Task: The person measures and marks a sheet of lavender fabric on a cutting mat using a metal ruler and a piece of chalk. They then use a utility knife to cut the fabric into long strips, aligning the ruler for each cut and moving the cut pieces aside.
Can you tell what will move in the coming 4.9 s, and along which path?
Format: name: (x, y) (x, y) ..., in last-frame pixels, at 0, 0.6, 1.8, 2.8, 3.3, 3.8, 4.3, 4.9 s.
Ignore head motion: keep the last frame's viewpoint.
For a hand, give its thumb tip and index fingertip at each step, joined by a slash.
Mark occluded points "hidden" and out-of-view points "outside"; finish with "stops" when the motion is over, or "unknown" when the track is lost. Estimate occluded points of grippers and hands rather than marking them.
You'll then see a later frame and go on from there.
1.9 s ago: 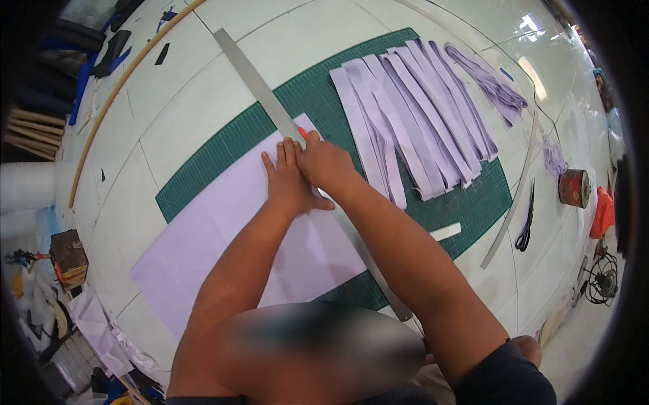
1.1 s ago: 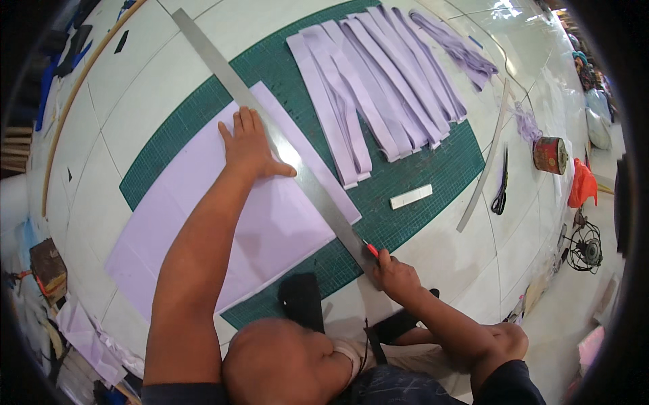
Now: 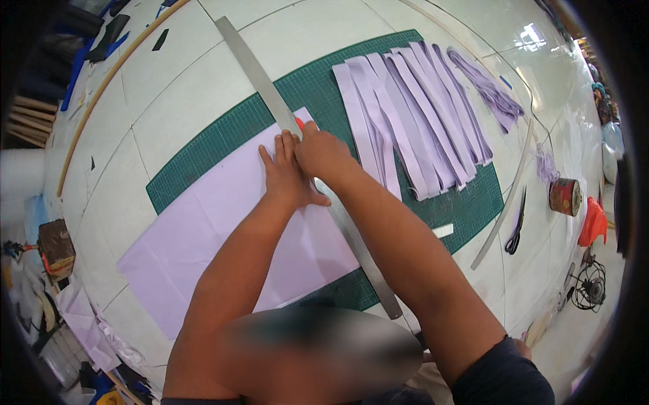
red utility knife: (301, 125) (391, 283) (300, 125) (395, 272) (303, 133) (304, 133) (311, 141) (396, 286)
right hand: (296, 139)/(311, 142) (392, 297)/(401, 290) (295, 140)/(312, 141) (396, 292)/(408, 284) (300, 152)/(314, 150) (301, 148)/(316, 149) (313, 156)/(324, 153) (396, 302)/(407, 296)

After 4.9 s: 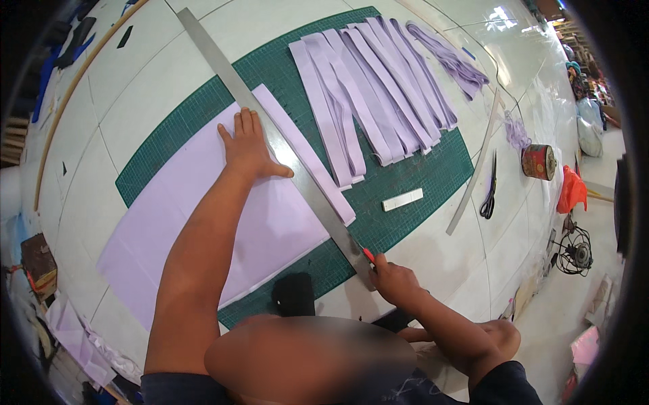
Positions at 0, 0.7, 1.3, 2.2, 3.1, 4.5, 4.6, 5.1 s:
red utility knife: (369, 256) (266, 111) (273, 124) (390, 242) (331, 173) (347, 203) (372, 200) (349, 239)
left hand: (284, 177)/(250, 112) (286, 180)/(256, 117) (284, 180)/(251, 116) (279, 142)/(244, 111) (266, 149)/(238, 100) (265, 146)/(240, 101) (261, 121)/(237, 95) (258, 95)/(248, 90)
right hand: (372, 272)/(382, 266) (266, 129)/(278, 123) (277, 139)/(286, 133) (382, 260)/(393, 256) (329, 198)/(337, 185) (356, 224)/(364, 215) (368, 227)/(378, 217) (347, 259)/(357, 247)

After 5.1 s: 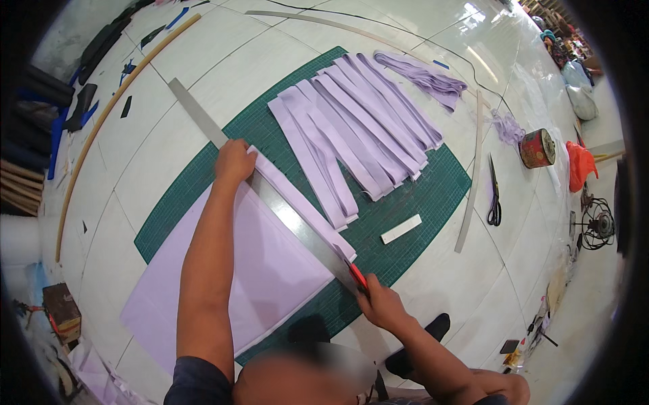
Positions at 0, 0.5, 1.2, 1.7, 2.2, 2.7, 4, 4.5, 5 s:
long steel ruler: (274, 202) (274, 202) (274, 202) (274, 202) (274, 202) (274, 202) (265, 220) (269, 225) (274, 221)
red utility knife: (358, 275) (274, 189) (261, 170) (279, 187) (265, 175) (309, 197) (351, 298) (366, 272) (438, 206)
lavender fabric strip: (302, 206) (291, 186) (278, 168) (284, 179) (285, 175) (287, 177) (294, 180) stops
left hand: (255, 154)/(245, 150) (258, 155)/(249, 147) (258, 154)/(253, 148) (260, 156)/(251, 147) (261, 155)/(252, 149) (258, 131)/(249, 130) (242, 195)/(227, 179) (246, 199)/(230, 184) (261, 226)/(230, 179)
right hand: (358, 294)/(366, 282) (289, 209)/(291, 200) (276, 187)/(278, 183) (295, 205)/(297, 198) (278, 193)/(280, 190) (320, 220)/(328, 209) (345, 309)/(355, 298) (357, 281)/(370, 279) (424, 212)/(436, 207)

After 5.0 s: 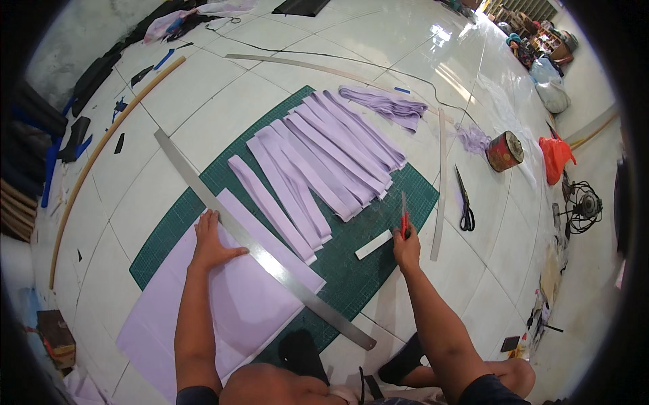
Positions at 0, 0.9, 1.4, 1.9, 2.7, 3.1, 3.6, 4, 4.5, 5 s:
long steel ruler: (253, 249) (258, 254) (262, 252) (261, 252) (259, 252) (246, 242) (231, 226) (230, 222) (231, 224) (240, 233)
red utility knife: (406, 222) (386, 238) (350, 254) (348, 255) (348, 255) (337, 202) (258, 164) (259, 165) (258, 165) (275, 149)
short metal ruler: (374, 244) (362, 253) (329, 272) (327, 273) (328, 273) (297, 225) (232, 189) (233, 188) (232, 189) (237, 171)
right hand: (392, 229)/(405, 223) (374, 245)/(385, 237) (339, 262)/(345, 254) (336, 262)/(344, 254) (338, 263)/(345, 255) (317, 214)/(326, 210) (247, 175)/(256, 173) (248, 177)/(258, 176) (248, 176)/(257, 175) (260, 159)/(268, 159)

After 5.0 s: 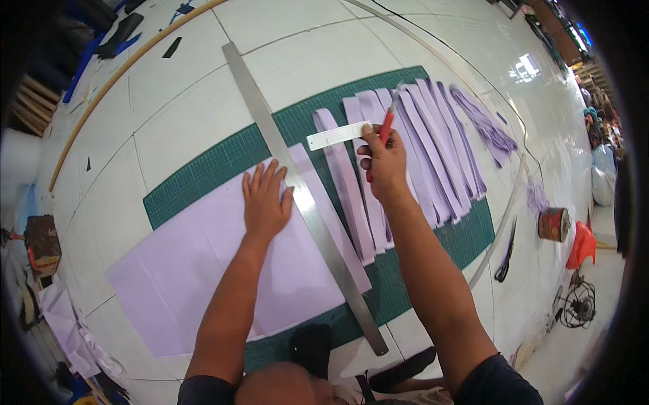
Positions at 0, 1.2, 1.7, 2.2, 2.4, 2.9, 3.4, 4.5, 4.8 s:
red utility knife: (386, 126) (405, 264) (418, 267) (404, 230) (347, 203) (298, 167) (329, 225) (306, 169) (302, 167)
short metal ruler: (339, 135) (379, 277) (388, 275) (422, 275) stops
right hand: (366, 129)/(371, 131) (392, 267)/(396, 262) (407, 267)/(410, 263) (395, 240)/(403, 232) (340, 222)/(353, 213) (301, 192)/(311, 183) (337, 245)/(341, 240) (306, 191)/(318, 186) (301, 186)/(311, 182)

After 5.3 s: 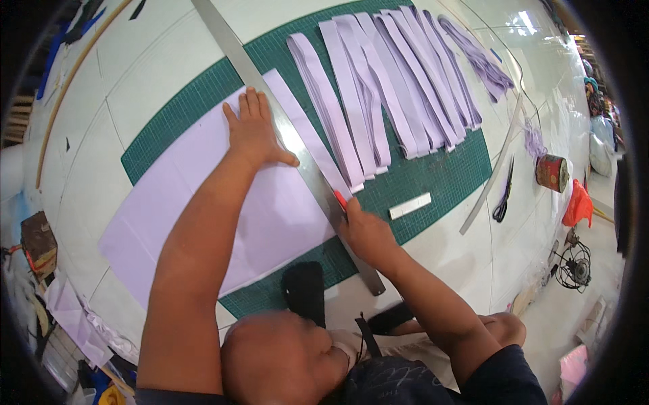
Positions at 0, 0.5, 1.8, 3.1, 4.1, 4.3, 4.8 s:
red utility knife: (341, 199) (376, 240) (319, 162) (277, 100) (374, 250) (371, 218) (278, 98)
right hand: (344, 222)/(355, 213) (379, 258)/(391, 249) (324, 185)/(333, 176) (275, 120)/(290, 115) (374, 266)/(386, 261) (368, 238)/(382, 230) (279, 129)/(291, 113)

